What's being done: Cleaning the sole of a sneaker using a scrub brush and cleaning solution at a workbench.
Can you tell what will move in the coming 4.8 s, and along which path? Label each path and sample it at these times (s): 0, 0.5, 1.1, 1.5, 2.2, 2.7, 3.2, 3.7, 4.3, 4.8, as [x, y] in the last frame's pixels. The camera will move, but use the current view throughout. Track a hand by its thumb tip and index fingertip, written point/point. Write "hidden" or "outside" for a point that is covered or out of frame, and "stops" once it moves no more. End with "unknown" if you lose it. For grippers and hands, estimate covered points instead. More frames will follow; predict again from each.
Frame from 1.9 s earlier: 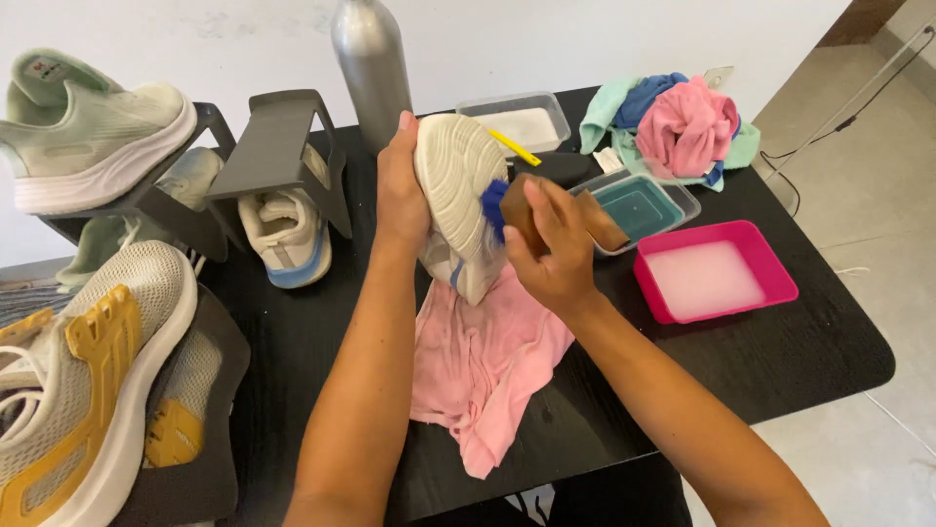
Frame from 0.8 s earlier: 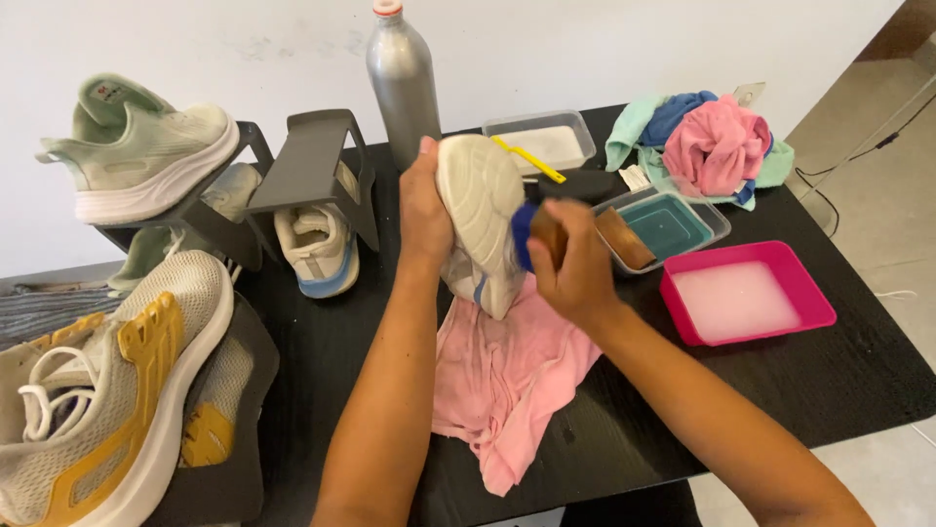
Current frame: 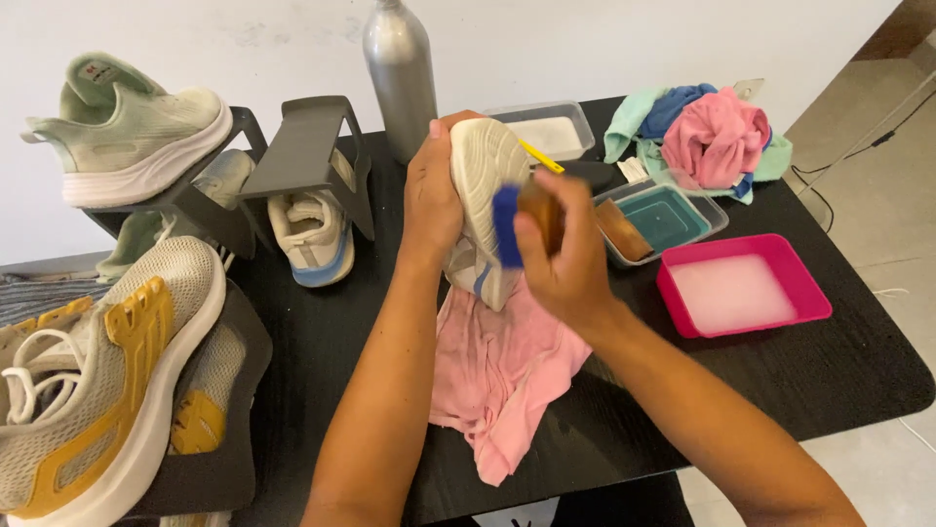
white sneaker with blue trim: [483, 209] [486, 217] [480, 217] [480, 216] [482, 213] [481, 212] [477, 209] [502, 214] [506, 227] [480, 211]
wooden scrub brush with blue bristles: [526, 222] [530, 247] [512, 240] [512, 235] [522, 261] [526, 252] [535, 252] [590, 226] [542, 154] [510, 265]
left hand: [432, 124]/[485, 116] [416, 125]/[500, 126] [427, 125]/[487, 138] [430, 128]/[489, 140] [424, 119]/[483, 135] [421, 121]/[476, 132] [416, 125]/[466, 123] [454, 188]/[507, 173] [465, 180]/[512, 162] [429, 161]/[477, 139]
right hand: [521, 219]/[540, 172] [528, 253]/[544, 205] [506, 236]/[525, 188] [506, 237]/[521, 196] [512, 260]/[532, 233] [511, 255]/[536, 225] [525, 232]/[539, 207] [612, 185]/[583, 197] [567, 171]/[556, 132] [519, 278]/[502, 270]

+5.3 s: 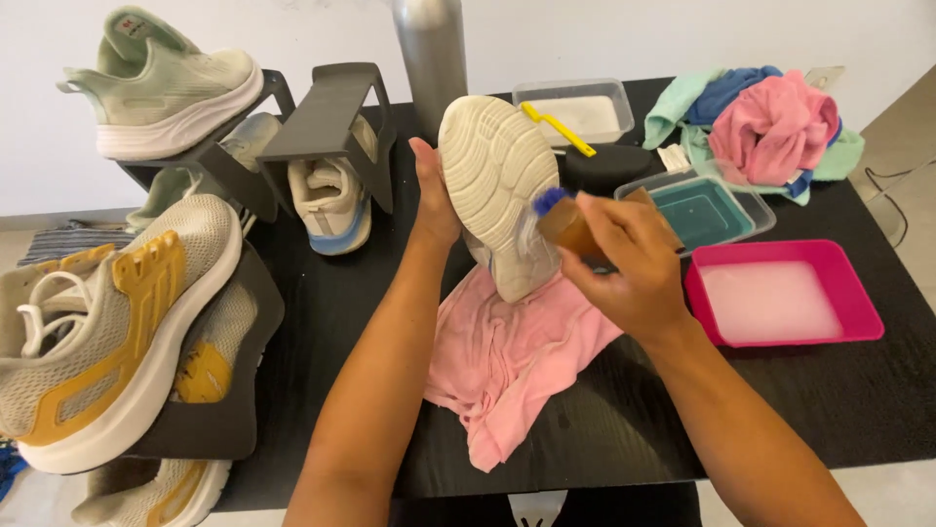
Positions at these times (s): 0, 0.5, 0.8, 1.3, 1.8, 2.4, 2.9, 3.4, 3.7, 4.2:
white sneaker with blue trim: [500, 195] [492, 190] [478, 184] [430, 239] [406, 267] [387, 260] [380, 269] [377, 261] [371, 268] [348, 261]
wooden scrub brush with blue bristles: [567, 225] [542, 265] [567, 257] [577, 279] [441, 365] [434, 387] [485, 304] [439, 379] [470, 348] [498, 328]
left hand: [422, 149]/[500, 112] [420, 146]/[473, 182] [391, 126]/[438, 158] [340, 158]/[395, 149] [312, 205]/[361, 177] [286, 213]/[321, 189] [277, 218]/[319, 186] [269, 224]/[305, 189] [269, 219]/[305, 191] [254, 234]/[297, 200]
right hand: [564, 242]/[579, 203] [542, 281]/[524, 255] [557, 268]/[559, 218] [572, 311]/[614, 240] [453, 382]/[448, 355] [450, 401]/[428, 390] [499, 317]/[494, 283] [458, 389]/[441, 376] [483, 365]/[469, 350] [504, 344]/[490, 313]

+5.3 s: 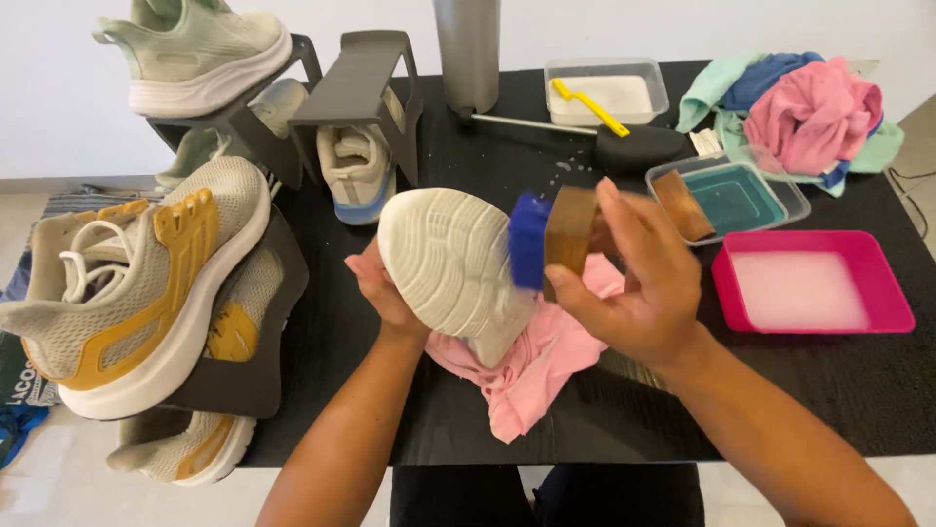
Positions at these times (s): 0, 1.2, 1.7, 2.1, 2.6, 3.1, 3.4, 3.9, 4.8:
white sneaker with blue trim: [459, 274] [448, 283] [470, 294] [517, 305] [563, 290] [520, 299] [509, 307] [502, 326] [497, 310]
wooden scrub brush with blue bristles: [556, 242] [467, 207] [513, 207] [609, 258] [626, 274] [592, 276] [558, 216] [544, 238] [525, 198]
left hand: [343, 246]/[425, 235] [426, 294]/[442, 201] [466, 284]/[476, 176] [522, 311]/[525, 177] [562, 277]/[576, 173] [462, 190]/[555, 199] [470, 193]/[532, 204] [472, 204]/[532, 211] [465, 200]/[516, 211]
right hand: [556, 261]/[604, 186] [475, 228]/[480, 162] [514, 219]/[517, 143] [612, 284]/[634, 198] [619, 292]/[644, 244] [577, 289]/[599, 247] [539, 232]/[554, 181] [510, 264]/[513, 222] [494, 223]/[492, 179]

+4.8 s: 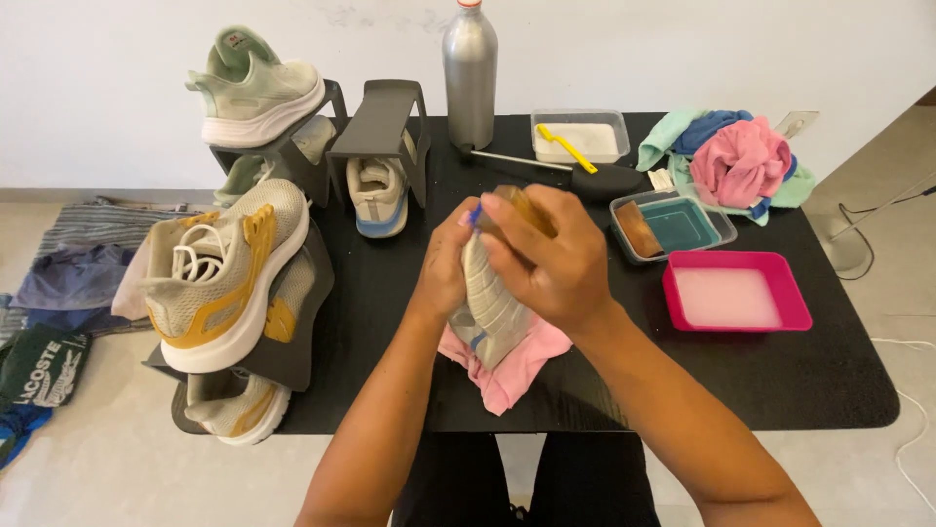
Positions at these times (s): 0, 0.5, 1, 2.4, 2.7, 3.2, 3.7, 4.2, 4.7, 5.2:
white sneaker with blue trim: [488, 294] [486, 292] [491, 292] [503, 299] [509, 292] [513, 294] [501, 295] [495, 272] stops
wooden scrub brush with blue bristles: [509, 215] [514, 234] [503, 209] [537, 248] [542, 300] [541, 271] [524, 242] [501, 301] [504, 319] [510, 324]
left hand: [469, 216]/[504, 225] [468, 212]/[508, 214] [469, 211]/[507, 221] [478, 227]/[519, 223] [482, 219]/[519, 216] [489, 221]/[528, 219] [477, 214]/[514, 211] [451, 204]/[493, 202] [442, 198]/[482, 196] [443, 196]/[481, 192]
right hand: [489, 231]/[488, 202] [498, 246]/[502, 223] [484, 227]/[485, 206] [534, 229]/[551, 183] [539, 287]/[558, 243] [537, 257]/[555, 216] [513, 236]/[528, 200] [489, 310]/[504, 286] [490, 324]/[498, 305] [498, 327]/[508, 308]

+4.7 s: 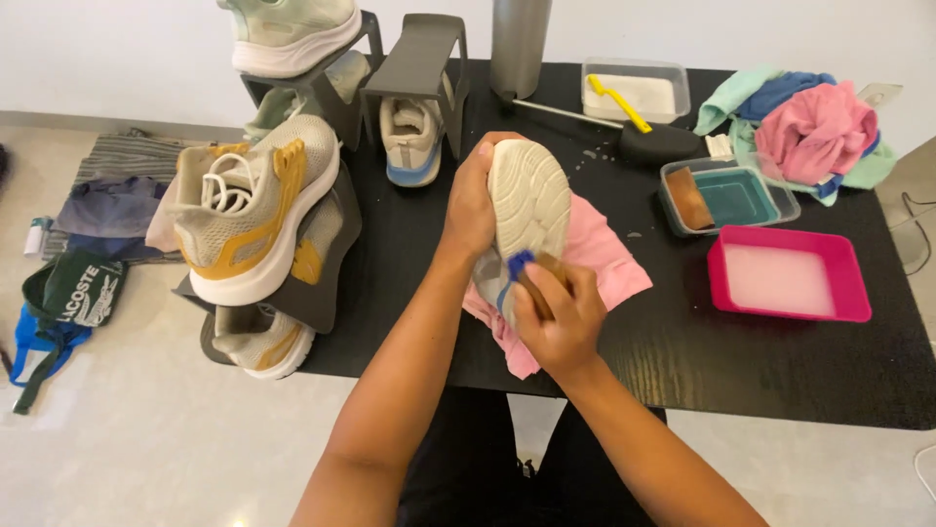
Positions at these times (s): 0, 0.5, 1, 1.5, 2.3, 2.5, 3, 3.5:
wooden scrub brush with blue bristles: [535, 281] [541, 287] [536, 289] [532, 275] [564, 187] [550, 271] [564, 269] [563, 261]
left hand: [482, 145]/[525, 146] [482, 143]/[524, 142] [492, 144]/[536, 146] [480, 153]/[523, 149] [490, 155]/[536, 155] [488, 155]/[533, 157] [502, 158]/[548, 160] [503, 155]/[549, 159]
right hand: [520, 285]/[531, 265] [528, 288]/[540, 270] [525, 296]/[536, 276] [523, 283]/[533, 264] [551, 183]/[574, 147] [539, 269]/[558, 246] [560, 268]/[578, 243] [553, 262]/[575, 245]

